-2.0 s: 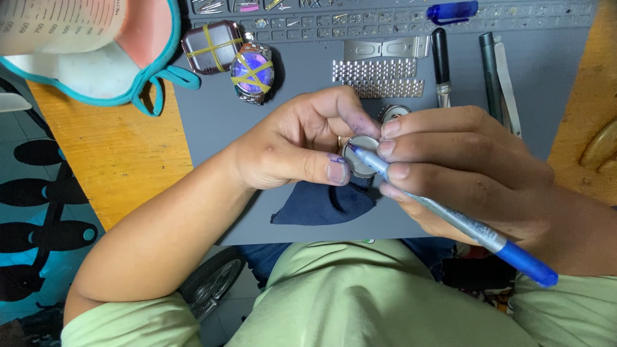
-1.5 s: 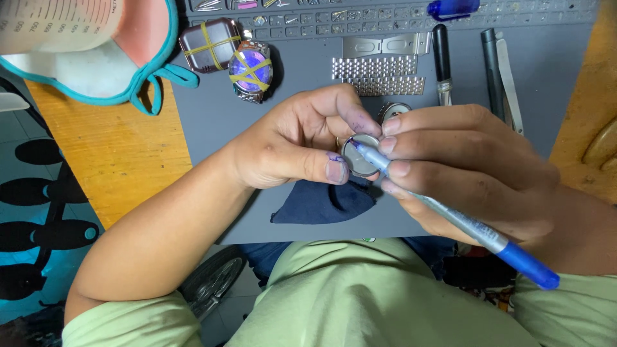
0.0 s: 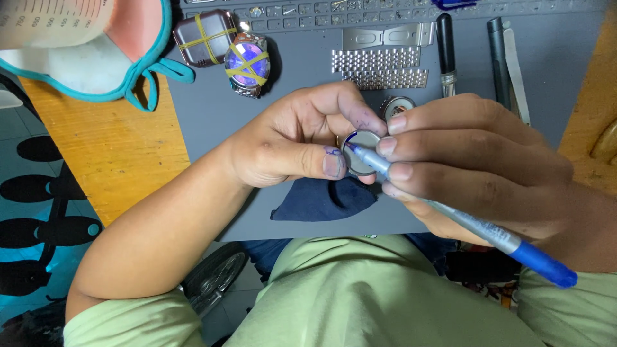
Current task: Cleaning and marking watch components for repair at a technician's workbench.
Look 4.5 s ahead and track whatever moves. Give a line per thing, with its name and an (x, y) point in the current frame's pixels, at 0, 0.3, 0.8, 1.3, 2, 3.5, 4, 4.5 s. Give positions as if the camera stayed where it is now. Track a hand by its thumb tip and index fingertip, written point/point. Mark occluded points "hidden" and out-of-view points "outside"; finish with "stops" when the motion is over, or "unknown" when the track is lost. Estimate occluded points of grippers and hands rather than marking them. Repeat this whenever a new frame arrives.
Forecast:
blue and silver marker pen: (461, 216) (468, 210) (463, 213) (460, 216) (462, 216) (468, 210) stops
left hand: (337, 171)/(369, 131) (339, 167)/(375, 132) (334, 161)/(372, 132) (334, 161)/(371, 135) (335, 159)/(374, 134) (337, 149)/(377, 133) (335, 147)/(380, 138) (330, 142)/(382, 135)
right hand: (390, 184)/(396, 176) (389, 179)/(398, 172) (391, 181)/(398, 175) (391, 181)/(396, 177) (391, 185)/(396, 178) (382, 181)/(398, 175) (381, 177)/(395, 180) (384, 171)/(400, 172)

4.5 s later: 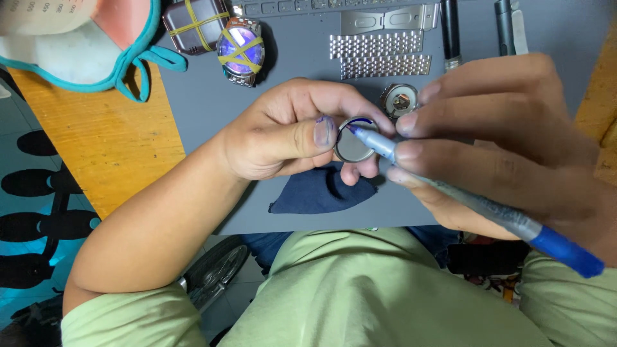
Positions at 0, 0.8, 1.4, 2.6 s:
round metal watch case back: (357, 140) (364, 161) (372, 160) (373, 127)
blue and silver marker pen: (474, 201) (486, 203) (488, 173) (502, 161)
left hand: (327, 134)/(382, 126) (339, 158)/(384, 156) (347, 165)/(389, 149) (368, 146)/(378, 102)
right hand: (384, 164)/(401, 165) (388, 198)/(398, 185) (392, 207)/(404, 173) (388, 121)/(411, 121)

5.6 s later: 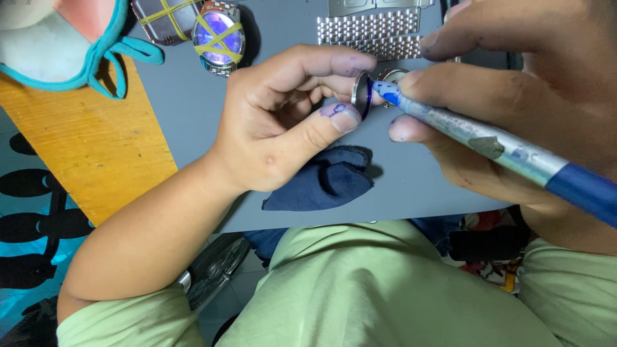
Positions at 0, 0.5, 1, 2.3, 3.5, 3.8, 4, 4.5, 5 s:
round metal watch case back: (362, 96) (355, 98) (351, 100) (365, 120) (356, 125) (359, 130) (363, 131) stops
blue and silver marker pen: hidden hidden (445, 181) (437, 119) (519, 145) (520, 167) (518, 178) (498, 211) (519, 148)
left hand: (353, 122)/(362, 63) (337, 107)/(362, 74) (327, 106)/(359, 75) (344, 142)/(367, 93) (364, 154)/(339, 105) (367, 157)/(343, 108) (369, 154)/(349, 109) (369, 150)/(355, 109) (370, 153)/(351, 113)

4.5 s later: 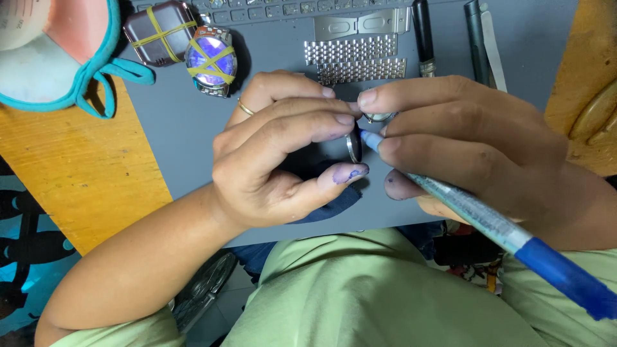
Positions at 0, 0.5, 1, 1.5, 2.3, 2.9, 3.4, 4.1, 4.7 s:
blue and silver marker pen: (482, 219) (499, 159) (505, 185) (500, 184) (502, 172) (499, 178) (488, 183) (485, 180) (489, 173)
right hand: (378, 180)/(390, 155) (403, 170)/(424, 130) (399, 184)/(420, 151) (393, 188)/(415, 154) (409, 185)/(433, 151) (406, 184)/(429, 157) (401, 184)/(415, 146) (399, 180)/(413, 147) (409, 162)/(426, 145)

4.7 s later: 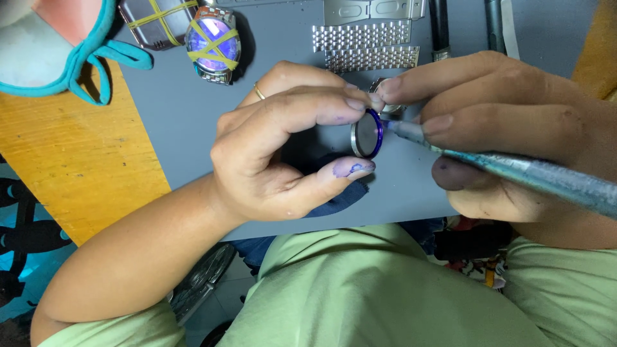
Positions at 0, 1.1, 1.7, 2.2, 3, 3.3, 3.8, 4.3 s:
round metal watch case back: (367, 134) (368, 136) (370, 136) (370, 134) (369, 133) (355, 125) (342, 175) (339, 175)
blue and silver marker pen: (511, 169) (511, 175) (511, 175) (511, 185) (515, 161) (519, 134) (479, 239) (469, 250)
left hand: (369, 159)/(352, 111) (371, 162)/(351, 121) (370, 159)/(351, 125) (374, 158)/(352, 124) (373, 159)/(349, 123) (327, 142)/(356, 90) (305, 172)/(358, 149) (305, 173)/(352, 148)
right hand: (422, 156)/(445, 137) (422, 185)/(439, 155) (423, 187)/(439, 154) (422, 188)/(445, 152) (449, 175)/(457, 137) (490, 154)/(508, 104) (406, 237)/(421, 217) (386, 230)/(405, 225)

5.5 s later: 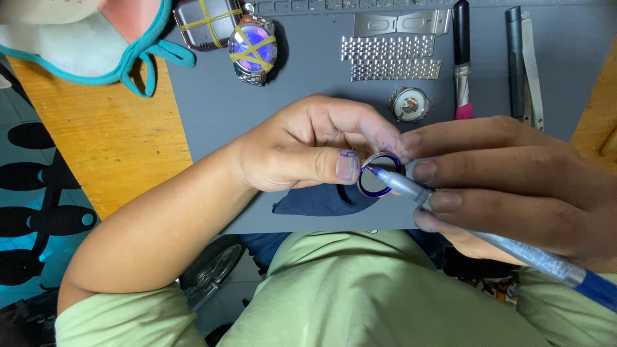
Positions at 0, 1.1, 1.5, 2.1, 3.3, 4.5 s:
round metal watch case back: (380, 174) (379, 171) (384, 155) (386, 153) (386, 154) (383, 161)
blue and silver marker pen: (501, 242) (524, 206) (535, 188) (512, 214) (501, 227) (520, 198)
left hand: (353, 172)/(393, 151) (350, 167)/(396, 151) (350, 163)/(394, 126) (352, 168)/(390, 122) (356, 167)/(386, 127) (351, 182)/(396, 104)
right hand: (423, 230)/(447, 214) (457, 187)/(505, 197) (506, 182)/(532, 175) (429, 193)/(484, 179) (414, 202)/(449, 188) (449, 172)/(503, 176)

